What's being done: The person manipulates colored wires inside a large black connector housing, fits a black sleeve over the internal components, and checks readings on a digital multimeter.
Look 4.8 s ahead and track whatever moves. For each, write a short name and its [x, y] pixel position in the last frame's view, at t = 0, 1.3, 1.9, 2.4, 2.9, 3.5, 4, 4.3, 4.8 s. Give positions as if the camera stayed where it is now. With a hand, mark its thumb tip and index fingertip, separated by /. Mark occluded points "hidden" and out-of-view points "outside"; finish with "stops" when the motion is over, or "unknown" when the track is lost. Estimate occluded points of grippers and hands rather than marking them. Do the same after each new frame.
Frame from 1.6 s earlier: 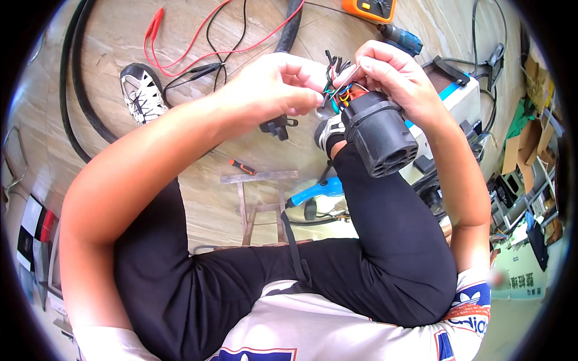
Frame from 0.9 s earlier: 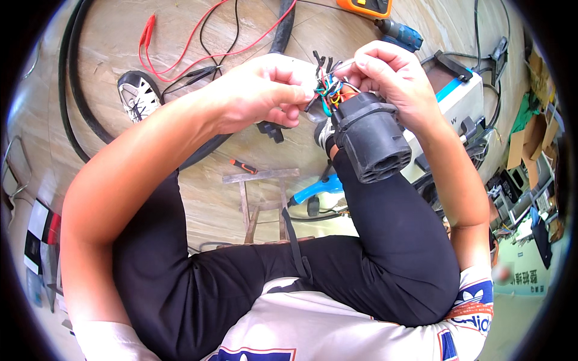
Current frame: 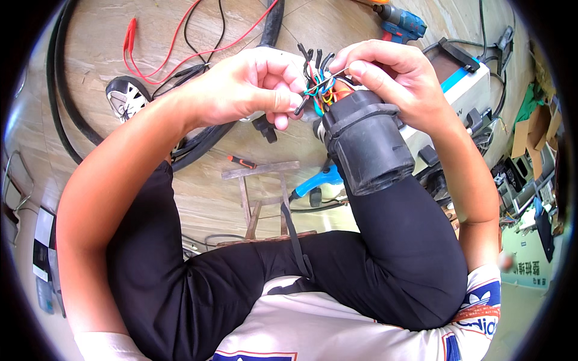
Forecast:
left hand: [301, 103]/[300, 100] [297, 110]/[309, 103] [297, 112]/[308, 102] [299, 112]/[312, 99] [299, 117]/[295, 113] [299, 108]/[296, 108] [302, 102]/[302, 106] [305, 101]/[302, 104] [307, 99]/[304, 103]
right hand: [352, 69]/[339, 69] [350, 77]/[341, 78] [351, 75]/[356, 86] [349, 79]/[356, 85] [346, 79]/[354, 88] [354, 65]/[367, 82] [348, 66]/[362, 86] [348, 58]/[359, 81] [359, 53]/[361, 79]

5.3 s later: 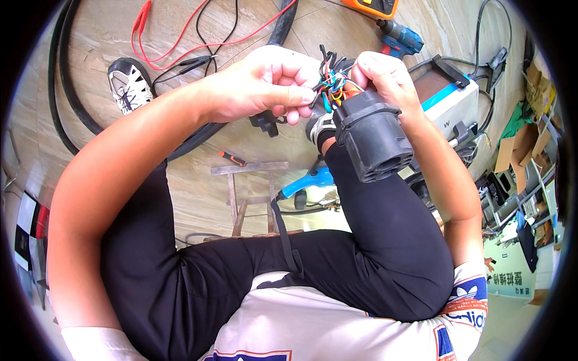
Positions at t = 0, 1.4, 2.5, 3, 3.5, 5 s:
black charging connector with colored wires and white handle: [371, 134] [369, 130] [366, 126] [368, 127] [370, 127] [359, 128]
black alligator clip test lead: [194, 62] [194, 62] [194, 62] [194, 62] [194, 62] [276, 28]
left hand: [315, 99]/[313, 102] [323, 86]/[313, 96] [316, 85]/[306, 93] [320, 81]/[307, 90] [323, 86]/[312, 92] [256, 50]/[251, 28]
right hand: [360, 59]/[361, 85] [344, 48]/[337, 64] [348, 48]/[350, 59] [344, 46]/[346, 57] [343, 49]/[345, 56] [332, 62]/[299, 74]

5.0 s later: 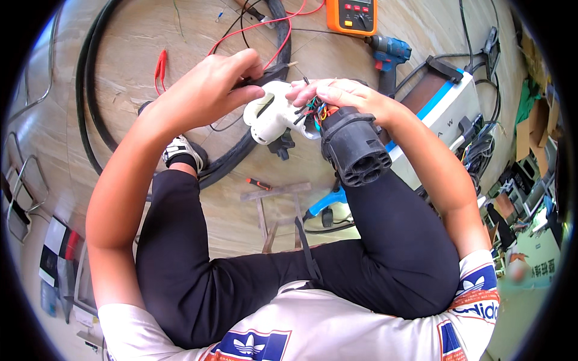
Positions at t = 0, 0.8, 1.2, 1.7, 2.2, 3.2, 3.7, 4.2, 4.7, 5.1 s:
black charging connector with colored wires and white handle: [353, 144] [348, 148] [351, 148] [354, 149] [357, 148] [344, 151] [331, 153] [329, 153] [329, 153] [341, 150]
black alligator clip test lead: [269, 74] [300, 75] [302, 74] [300, 69] stops
red alligator clip test lead: [162, 66] [162, 66] [162, 66] [164, 64] [178, 60] [180, 44] [173, 58] stops
left hand: [259, 92]/[252, 75] [285, 83]/[293, 65] [289, 73]/[291, 58] [165, 72]/[151, 67] [177, 72]/[168, 66] [217, 60]/[219, 41] [313, 26]/[351, 25] [309, 29]/[348, 24] [307, 28]/[346, 22] [277, 53]/[274, 50]
right hand: [320, 92]/[298, 107] [313, 97]/[294, 105] [318, 97]/[297, 105] [325, 100]/[298, 93] [325, 98]/[302, 81] [315, 100]/[302, 94] [309, 102]/[299, 93] [308, 101]/[296, 92] [309, 102]/[299, 91] [313, 100]/[299, 92]

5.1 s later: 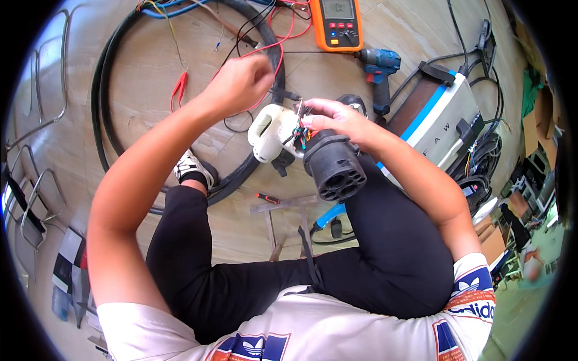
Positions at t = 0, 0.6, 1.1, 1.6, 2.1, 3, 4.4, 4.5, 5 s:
black charging connector with colored wires and white handle: [333, 163] [341, 160] [341, 161] [340, 160] [340, 158] [344, 154] [351, 162] stops
black alligator clip test lead: [288, 95] [290, 95] [300, 90] [302, 87] [302, 97] hidden hidden hidden hidden
left hand: [271, 78]/[269, 75] [281, 107]/[281, 95] [293, 93]/[303, 82] [300, 86]/[313, 67] [282, 97]/[286, 76] [296, 131]/[293, 131] [297, 134]/[301, 134] [297, 134]/[301, 134] [298, 132]/[296, 133]
right hand: [303, 120]/[294, 112] [309, 115]/[299, 110] [308, 117]/[299, 114] [314, 115]/[307, 81] [313, 115]/[302, 93] [319, 118]/[305, 106] [340, 133]/[326, 115] [339, 132]/[326, 115] [336, 132]/[324, 119]

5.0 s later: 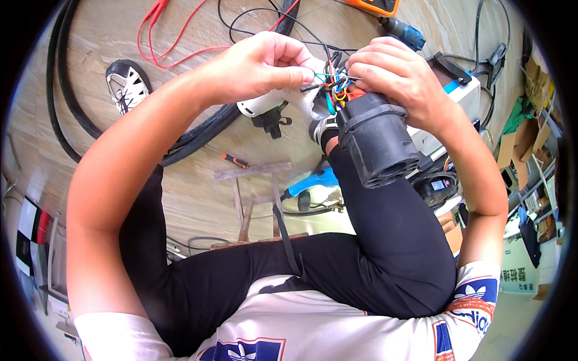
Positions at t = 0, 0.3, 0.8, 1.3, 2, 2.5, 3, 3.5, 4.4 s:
left hand: [314, 80]/[309, 82] [313, 80]/[310, 81] [310, 85]/[306, 84] [298, 82]/[291, 76] [304, 73]/[301, 70] [308, 72]/[303, 66] [310, 73]/[303, 67] [312, 73]/[308, 68] [263, 103]/[270, 106]

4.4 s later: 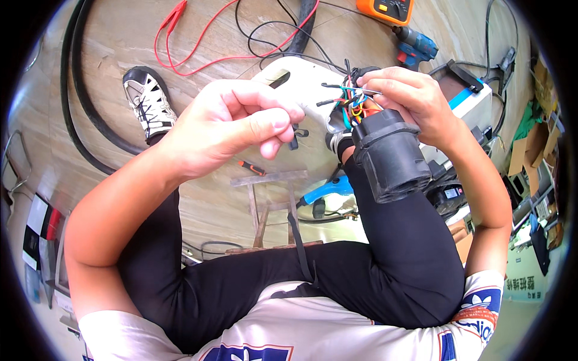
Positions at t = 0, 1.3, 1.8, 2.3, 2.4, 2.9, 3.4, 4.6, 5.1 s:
left hand: [284, 117]/[290, 119] [326, 112]/[327, 112] [330, 110]/[325, 111] [330, 111]/[326, 113] [331, 109]/[327, 112] [328, 111]/[326, 109] [327, 115]/[324, 112] [320, 114]/[319, 110] [318, 114]/[317, 112]
right hand: [379, 99]/[367, 84] [376, 112]/[369, 94] [378, 106]/[371, 95] [377, 108]/[368, 97] [377, 108]/[369, 96] [377, 106]/[369, 96] [380, 105]/[368, 94] [380, 103]/[366, 90] [378, 104]/[364, 91]

